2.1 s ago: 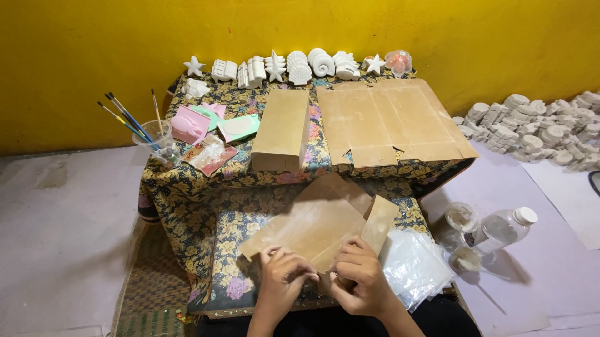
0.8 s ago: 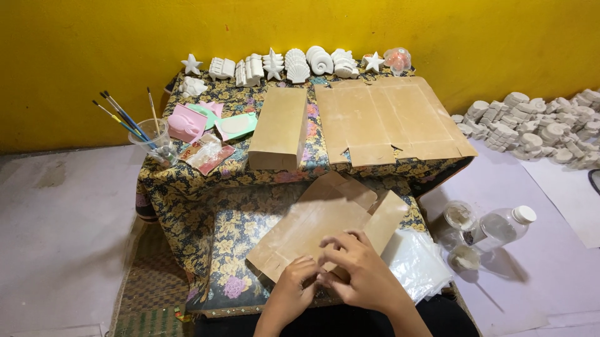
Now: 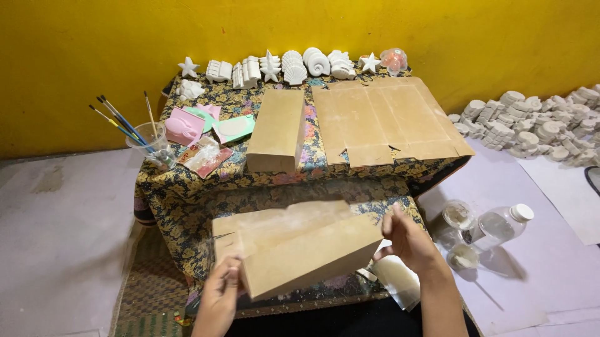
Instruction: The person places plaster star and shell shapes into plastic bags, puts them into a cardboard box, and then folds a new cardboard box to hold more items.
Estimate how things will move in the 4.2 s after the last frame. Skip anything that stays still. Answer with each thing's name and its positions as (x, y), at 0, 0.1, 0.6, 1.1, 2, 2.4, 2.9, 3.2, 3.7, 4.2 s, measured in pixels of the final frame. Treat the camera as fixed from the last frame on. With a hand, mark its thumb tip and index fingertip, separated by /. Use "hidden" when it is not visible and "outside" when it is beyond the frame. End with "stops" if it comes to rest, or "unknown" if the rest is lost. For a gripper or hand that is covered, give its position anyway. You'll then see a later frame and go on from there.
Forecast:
brown cardboard clamshell box: (295, 248) (291, 253) (307, 238) (299, 235) (299, 250) (298, 253) (288, 242) (274, 242) (274, 240) (276, 250)
left hand: (239, 268)/(253, 275) (228, 272)/(240, 287) (246, 265)/(244, 283) (227, 242)/(212, 220) (252, 246)/(246, 234) (243, 238)/(242, 238) (230, 253)/(205, 243) (324, 248)/(321, 232) (322, 239)/(324, 233) (335, 239)/(333, 233)
right hand: (399, 202)/(389, 234) (379, 213)/(366, 218) (370, 218)/(369, 204) (361, 218)/(357, 204) (335, 231)/(336, 222) (346, 223)/(349, 221) (350, 217)/(350, 202) (348, 224)/(338, 214) (351, 221)/(351, 218) (338, 230)/(336, 228)

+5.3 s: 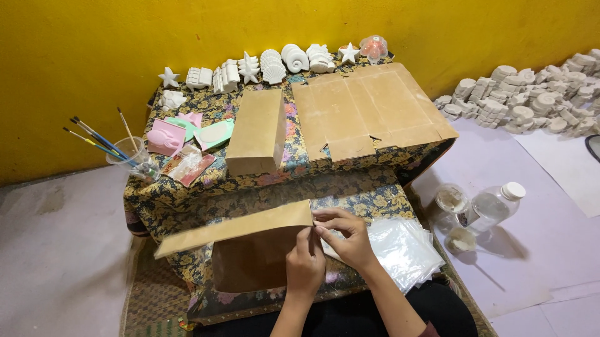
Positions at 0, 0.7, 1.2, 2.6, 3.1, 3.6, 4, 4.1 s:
brown cardboard clamshell box: (255, 243) (253, 232) (280, 232) (311, 229) (305, 221) (308, 225) stops
left hand: (316, 238)/(310, 228) (303, 246)/(302, 224) (233, 240)/(230, 242) (257, 253)/(261, 257) (270, 250)/(272, 254) (268, 251)/(268, 255) (275, 250)/(272, 256) (275, 254)/(275, 257)
right hand: (317, 233)/(314, 229) (330, 215)/(325, 201) (346, 204)/(356, 181) (292, 259)/(294, 237) (282, 257)/(281, 253) (277, 264)/(284, 265) (280, 262)/(288, 264) (282, 265)/(285, 264)

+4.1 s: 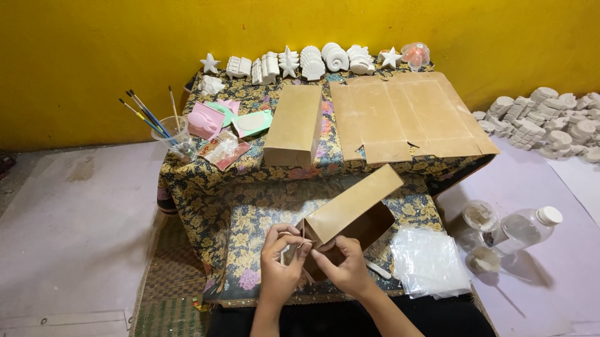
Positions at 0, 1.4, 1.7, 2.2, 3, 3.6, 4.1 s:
brown cardboard clamshell box: (349, 220) (352, 222) (352, 223) (351, 222) (323, 231) (316, 230) (311, 240)
left hand: (311, 244)/(309, 248) (309, 244)/(304, 237) (305, 239)/(299, 242) (304, 242)/(302, 247) (279, 227)/(256, 212) (271, 226)/(252, 202) (260, 232)/(268, 236)
right hand: (315, 256)/(317, 256) (316, 249)/(313, 241) (320, 247)/(316, 243) (321, 244)/(315, 235) (378, 208)/(375, 185) (364, 211)/(363, 186) (364, 206)/(363, 192)

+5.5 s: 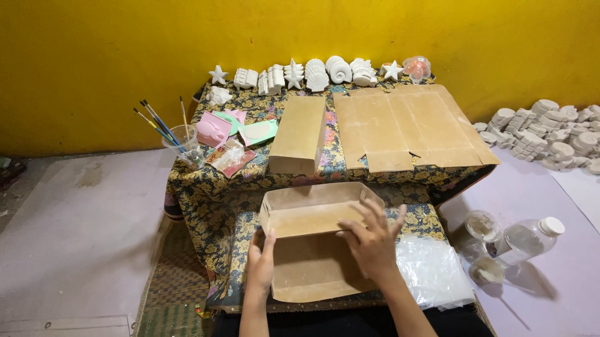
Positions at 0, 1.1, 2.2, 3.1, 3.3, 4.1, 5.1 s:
brown cardboard clamshell box: (317, 242) (316, 237) hidden hidden (308, 232) (289, 222) (287, 240)
white plaster fish shape: (366, 80) (366, 80) (354, 60) (364, 59) (381, 103) (414, 213) (322, 242)
left hand: (273, 233)/(268, 226) (256, 239)/(263, 230) unknown
right hand: (337, 229)/(342, 222) (364, 215)/(371, 202) (351, 75)/(353, 56) (372, 59)/(370, 61) (391, 94)/(374, 99) (406, 215)/(404, 198) (368, 265)/(369, 253)

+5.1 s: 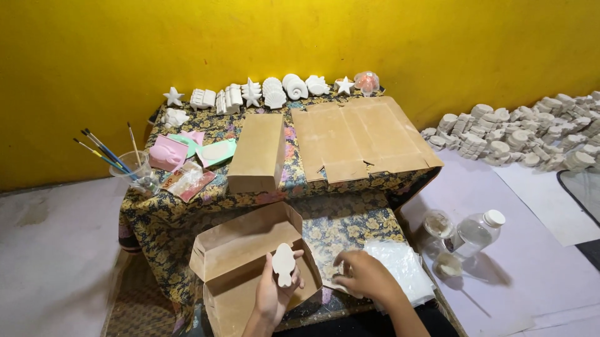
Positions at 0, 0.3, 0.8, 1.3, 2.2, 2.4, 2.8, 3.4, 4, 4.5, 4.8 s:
white plaster fish shape: (283, 263) (292, 262) (304, 260) (324, 248) (323, 254) stops
flat wooden craft stick: (337, 287) (331, 285) (345, 235) (350, 243) (343, 255) (342, 257) (344, 252) (344, 253) (343, 252) (341, 254) (336, 258)
left hand: (268, 253)/(303, 252) (274, 257)/(304, 248) (293, 264)/(314, 262) (311, 251)/(334, 257) (310, 254)/(334, 262) (313, 255)/(333, 261) (313, 255)/(335, 260) (319, 258)/(332, 265) stops
right hand: (335, 281)/(336, 269) (334, 288)/(339, 283) (351, 238)/(343, 234) (351, 247)/(348, 252) (346, 262)/(345, 264) (345, 261)/(345, 264) (347, 260)/(346, 261) (349, 260)/(350, 261) (348, 259)/(349, 261) (345, 261)/(349, 263) (340, 264)/(346, 266)

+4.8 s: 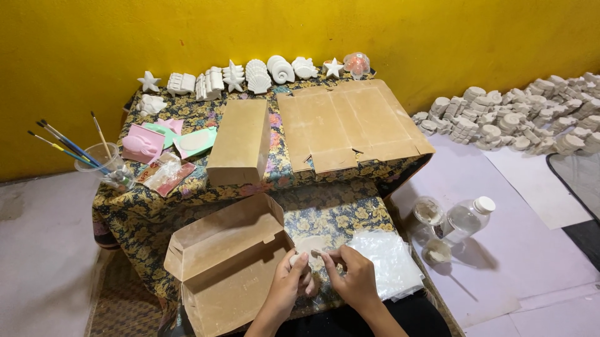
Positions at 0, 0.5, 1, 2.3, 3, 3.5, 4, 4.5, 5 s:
white plaster fish shape: (310, 251) (322, 257) (329, 257) (321, 255) (322, 255) (321, 254) (324, 253) (328, 259) (322, 263)
flat wooden craft stick: (320, 254) (347, 251) (356, 248) (326, 249) (331, 246) (330, 244) (355, 234) (349, 247) (329, 258)
left hand: (304, 254)/(313, 256) (325, 271)/(323, 252) (324, 266)/(322, 250) (319, 267)/(314, 248) (320, 268)/(314, 247) (319, 269)/(313, 247) (323, 270)/(315, 246) (328, 275)/(327, 260) (326, 273)/(322, 260)
right hand: (324, 258)/(330, 261) (334, 253)/(331, 261) (342, 242)/(337, 238) (331, 256)/(333, 254) (336, 253)/(337, 254) (336, 252)/(339, 255) (352, 241)/(347, 237) (335, 253)/(332, 245) (333, 262)/(337, 266)

